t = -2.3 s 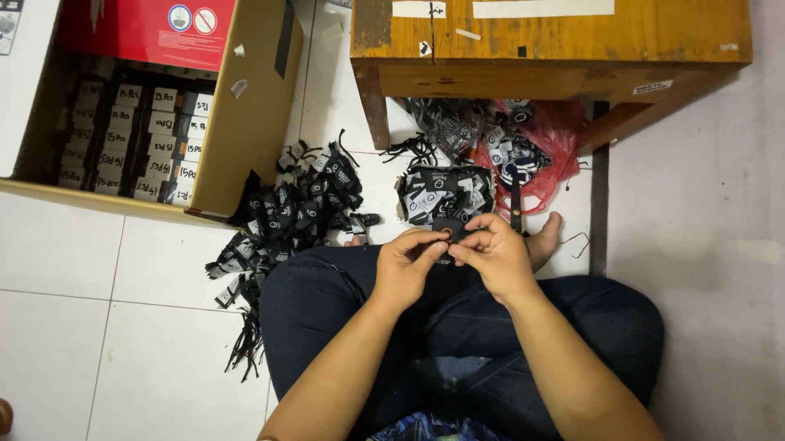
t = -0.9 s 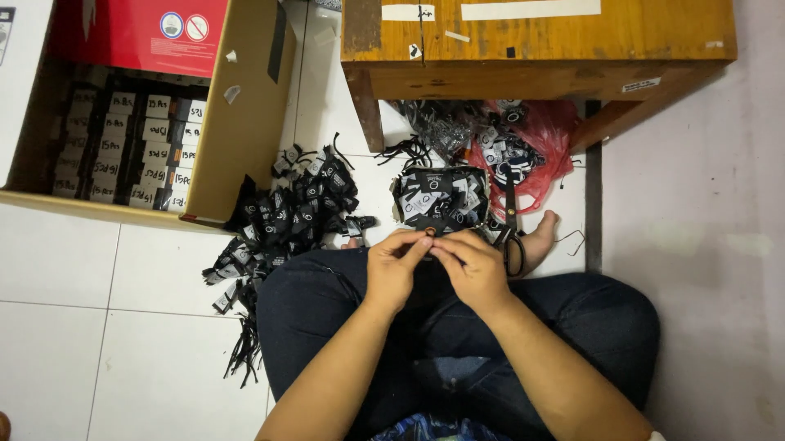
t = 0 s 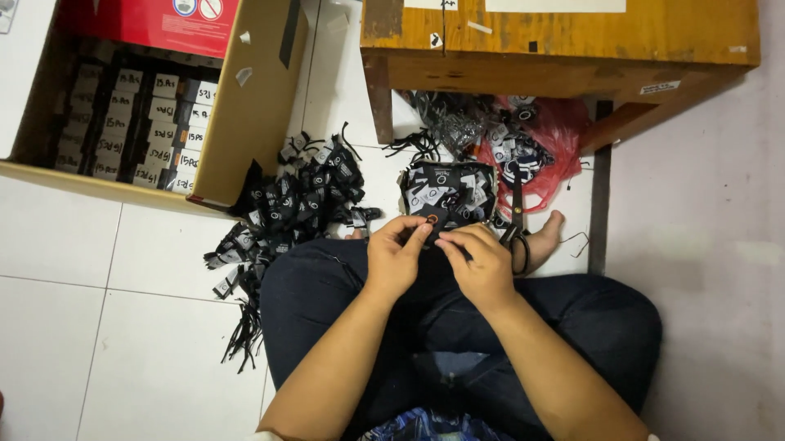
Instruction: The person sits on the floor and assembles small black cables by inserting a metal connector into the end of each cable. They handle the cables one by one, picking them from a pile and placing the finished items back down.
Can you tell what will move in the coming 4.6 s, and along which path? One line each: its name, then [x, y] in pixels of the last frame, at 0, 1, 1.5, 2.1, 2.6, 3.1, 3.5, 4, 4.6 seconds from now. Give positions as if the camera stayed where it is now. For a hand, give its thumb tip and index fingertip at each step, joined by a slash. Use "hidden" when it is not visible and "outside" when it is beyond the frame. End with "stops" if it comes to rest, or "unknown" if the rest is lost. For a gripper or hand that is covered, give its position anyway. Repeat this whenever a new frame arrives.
small bundle of black labels: [432, 224] [428, 232] [433, 238] [436, 244] [443, 241] [448, 225] [447, 228] stops
left hand: [428, 229]/[428, 224] [420, 226]/[421, 225] [429, 236]/[430, 233] [433, 255]/[435, 253] [434, 249]/[438, 244] [442, 241]/[448, 234] [444, 240]/[449, 236] stops
right hand: [440, 236]/[440, 232] [443, 246]/[446, 249] [440, 246]/[438, 247] [439, 253]/[437, 254] [446, 248]/[453, 245] [449, 243]/[451, 238] [450, 243]/[450, 231] [451, 242]/[454, 242] [453, 244]/[453, 241]

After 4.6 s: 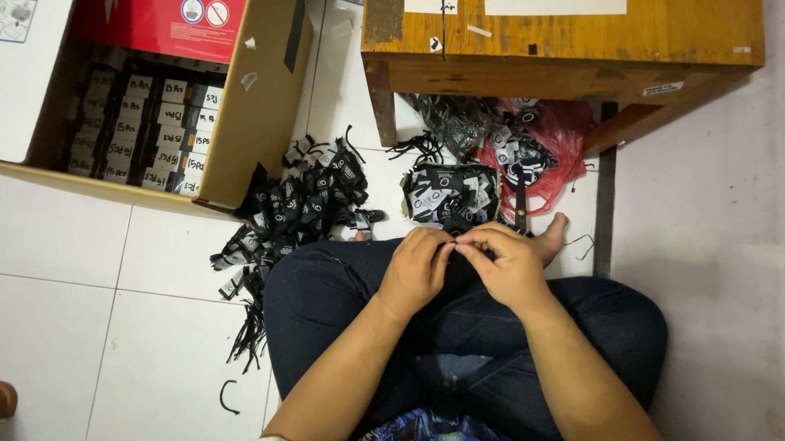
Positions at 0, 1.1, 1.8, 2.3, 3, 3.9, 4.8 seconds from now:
left hand: [453, 241]/[453, 240] [458, 249]/[462, 248] [443, 244]/[446, 244] [443, 245]/[447, 244] [453, 249]/[457, 243] [461, 250]/[462, 253] [442, 241]/[436, 245]
right hand: [458, 245]/[458, 242] [468, 248]/[462, 245] [462, 244]/[461, 232] [454, 251]/[453, 243] [463, 248]/[461, 251] [466, 251]/[466, 255] [467, 239]/[469, 239]

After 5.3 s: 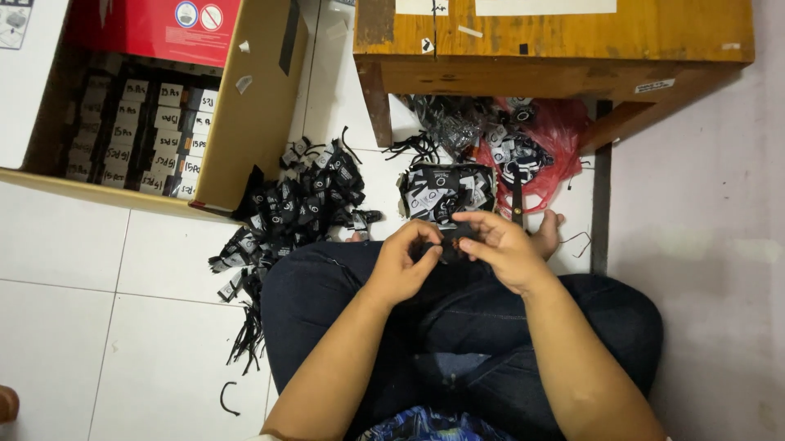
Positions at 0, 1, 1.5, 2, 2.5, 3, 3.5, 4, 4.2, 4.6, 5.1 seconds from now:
small bundle of black labels: [453, 240] [450, 238] [424, 201] [379, 175] [389, 187] stops
left hand: [440, 250]/[437, 245] [446, 250]/[445, 245] [426, 211]/[417, 200] [376, 182]/[366, 168] [445, 225]/[454, 221] [446, 223]/[435, 210] [452, 223]/[476, 204] [433, 204]/[444, 193] [437, 208]/[452, 198] [444, 236]/[457, 231] [451, 236]/[450, 215]
right hand: [458, 244]/[454, 215] [461, 242]/[461, 227] [490, 207]/[494, 194] [475, 229]/[479, 222] [469, 239]/[464, 223] [469, 246]/[466, 232] [468, 251]/[456, 239] [477, 247]/[468, 232] [478, 240]/[470, 228] [472, 247]/[463, 221] [467, 251]/[465, 232]

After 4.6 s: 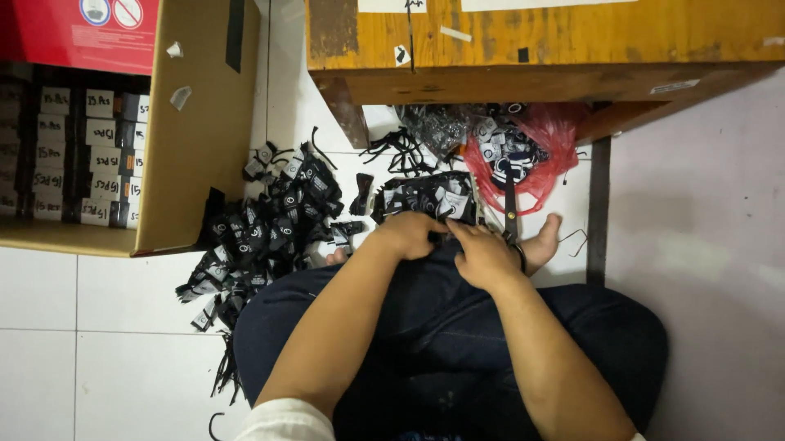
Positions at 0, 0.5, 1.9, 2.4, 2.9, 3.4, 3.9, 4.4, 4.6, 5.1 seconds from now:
left hand: [429, 243]/[444, 233] [438, 242]/[435, 215] [427, 220]/[429, 212] [426, 208]/[432, 200] [432, 208]/[439, 200] [447, 213]/[460, 194] [444, 212]/[456, 192] [443, 213]/[453, 194] stops
right hand: [462, 255]/[450, 223] [456, 258]/[453, 233] [448, 238]/[450, 208] [459, 209]/[457, 178] [468, 157]/[475, 151] [443, 152]/[459, 148] [456, 152]/[466, 155] [450, 161]/[459, 158] [444, 157]/[460, 152] [440, 162]/[458, 149]

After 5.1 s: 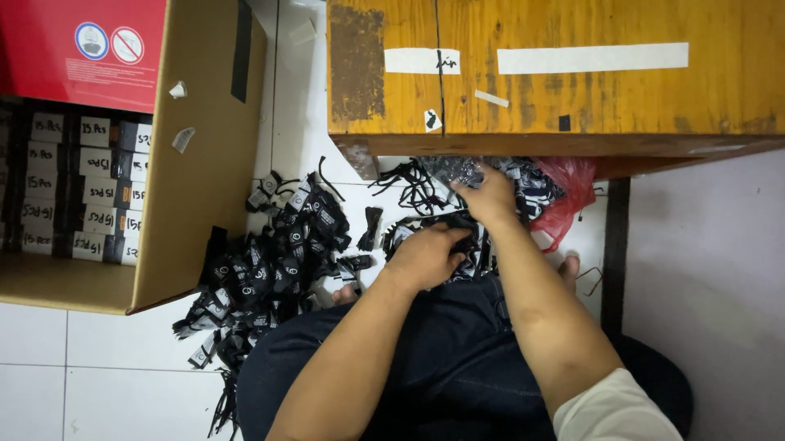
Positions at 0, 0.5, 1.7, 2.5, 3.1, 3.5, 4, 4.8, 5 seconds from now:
stack of black, white and orange labels: hidden hidden [480, 219] [459, 229] [459, 229] [457, 229] [455, 234] [466, 237] [464, 237]
left hand: [459, 257]/[466, 234] [459, 261]/[465, 238] [468, 220]/[468, 228] [445, 219]/[452, 206] [447, 220]/[454, 210] [442, 219]/[447, 200] [459, 209]/[446, 196] [462, 223]/[466, 198] [462, 228]/[459, 212]
right hand: [454, 189]/[473, 175] [452, 187]/[471, 172] [478, 216]/[482, 208] [476, 243]/[484, 212] [451, 260]/[474, 212] [468, 242]/[474, 223] [467, 239]/[466, 230] [481, 229]/[477, 222] [473, 255]/[475, 212]

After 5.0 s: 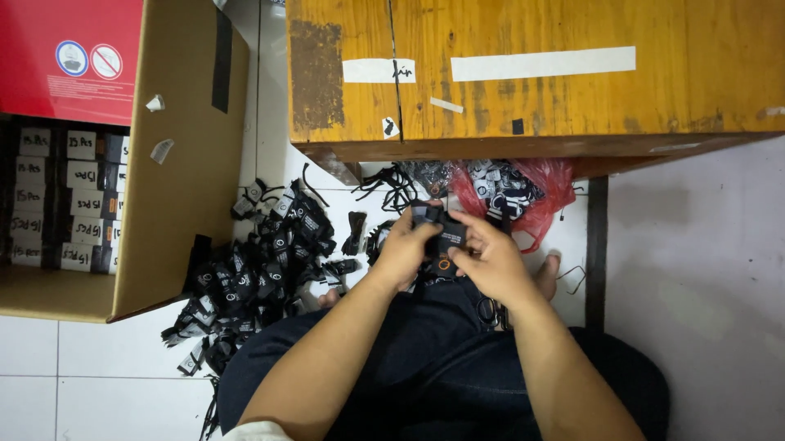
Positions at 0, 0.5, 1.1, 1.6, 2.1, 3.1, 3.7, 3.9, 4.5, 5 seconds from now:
left hand: [438, 229]/[436, 213] [442, 235]/[442, 213] [420, 229]/[434, 201] [426, 217]/[434, 216] [446, 228]/[439, 219] [423, 205]/[430, 202] [417, 203]/[436, 205] [424, 209]/[435, 198] [442, 223]/[449, 208] [443, 227]/[444, 200]
right hand: [449, 255]/[451, 213] [440, 249]/[459, 218] [447, 252]/[452, 228] [468, 231]/[477, 199] [451, 240]/[458, 236] [429, 272]/[435, 249] [427, 269]/[436, 251] [429, 274]/[440, 253] [429, 281]/[448, 257] [430, 282]/[443, 248]

